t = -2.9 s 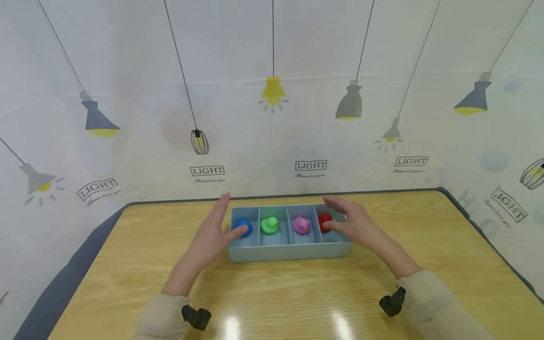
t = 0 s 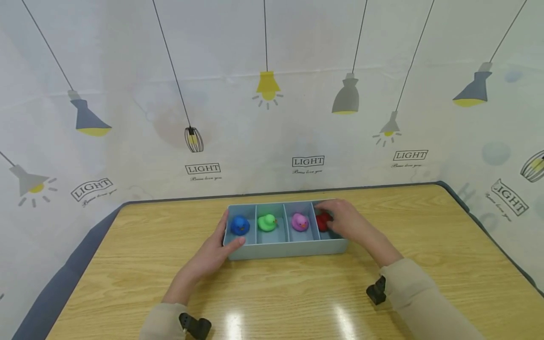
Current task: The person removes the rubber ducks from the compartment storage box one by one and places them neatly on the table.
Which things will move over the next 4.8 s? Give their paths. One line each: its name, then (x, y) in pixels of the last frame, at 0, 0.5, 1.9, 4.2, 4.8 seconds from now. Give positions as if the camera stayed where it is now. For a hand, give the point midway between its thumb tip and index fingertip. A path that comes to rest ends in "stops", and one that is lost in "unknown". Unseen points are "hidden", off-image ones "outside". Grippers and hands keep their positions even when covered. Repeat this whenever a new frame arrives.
red rubber duck: (323, 220) (323, 222) (345, 211) (356, 227) (356, 227)
right hand: (320, 214) (319, 215) (344, 207) (347, 210) (322, 212)

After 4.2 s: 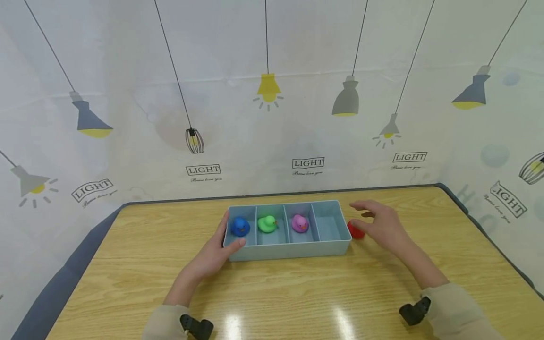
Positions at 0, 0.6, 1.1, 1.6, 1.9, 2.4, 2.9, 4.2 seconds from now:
right hand: (347, 212) (322, 213) (306, 216) (298, 219) (299, 220) stops

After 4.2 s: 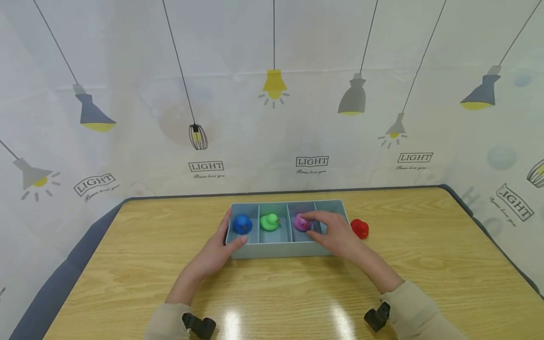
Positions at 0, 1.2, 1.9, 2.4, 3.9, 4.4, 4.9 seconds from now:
pink rubber duck: (303, 222) (303, 222) (301, 221) (301, 223) (362, 210) (380, 217) (382, 224)
right hand: (303, 223) (301, 220) (299, 217) (299, 219) (358, 208) (375, 214) (377, 221)

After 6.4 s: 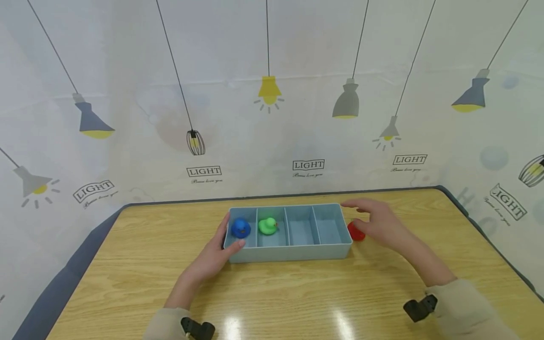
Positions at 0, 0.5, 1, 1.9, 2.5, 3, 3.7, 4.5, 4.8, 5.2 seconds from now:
green rubber duck: (268, 226) (268, 226) (268, 226) (268, 226) (268, 230) (268, 233) (272, 220) (318, 212) (345, 212) (383, 211)
right hand: (344, 211) (306, 215) (281, 219) (268, 220) (269, 222) (269, 225) (273, 218) (317, 212) (344, 212) (379, 210)

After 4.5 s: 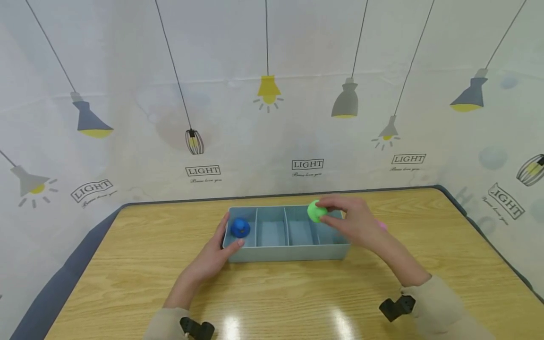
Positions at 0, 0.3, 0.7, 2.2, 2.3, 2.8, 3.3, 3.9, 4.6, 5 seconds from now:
green rubber duck: (317, 212) (344, 211) (382, 210) (431, 227) (432, 228) (433, 232) (436, 238) (433, 236) (414, 231) (404, 228)
right hand: (316, 211) (343, 212) (378, 210) (425, 222) (425, 223) (425, 227) (429, 232) (426, 230) (408, 226) (399, 224)

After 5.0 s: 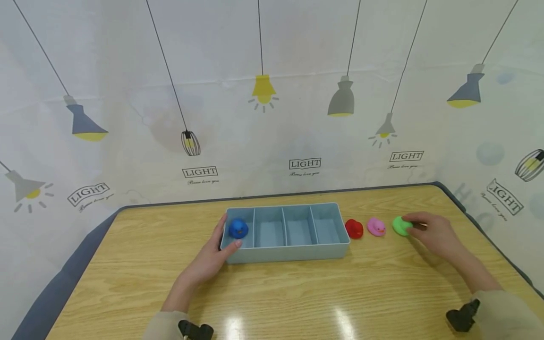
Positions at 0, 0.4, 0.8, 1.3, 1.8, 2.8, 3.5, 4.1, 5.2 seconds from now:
blue rubber duck: (238, 229) (238, 229) (238, 229) (238, 229) (238, 229) (237, 233) (236, 216) (278, 207) (336, 206)
right hand: (397, 222) (394, 219) (366, 202) (286, 207) (241, 217) (235, 226) (240, 213) (280, 205) (338, 205)

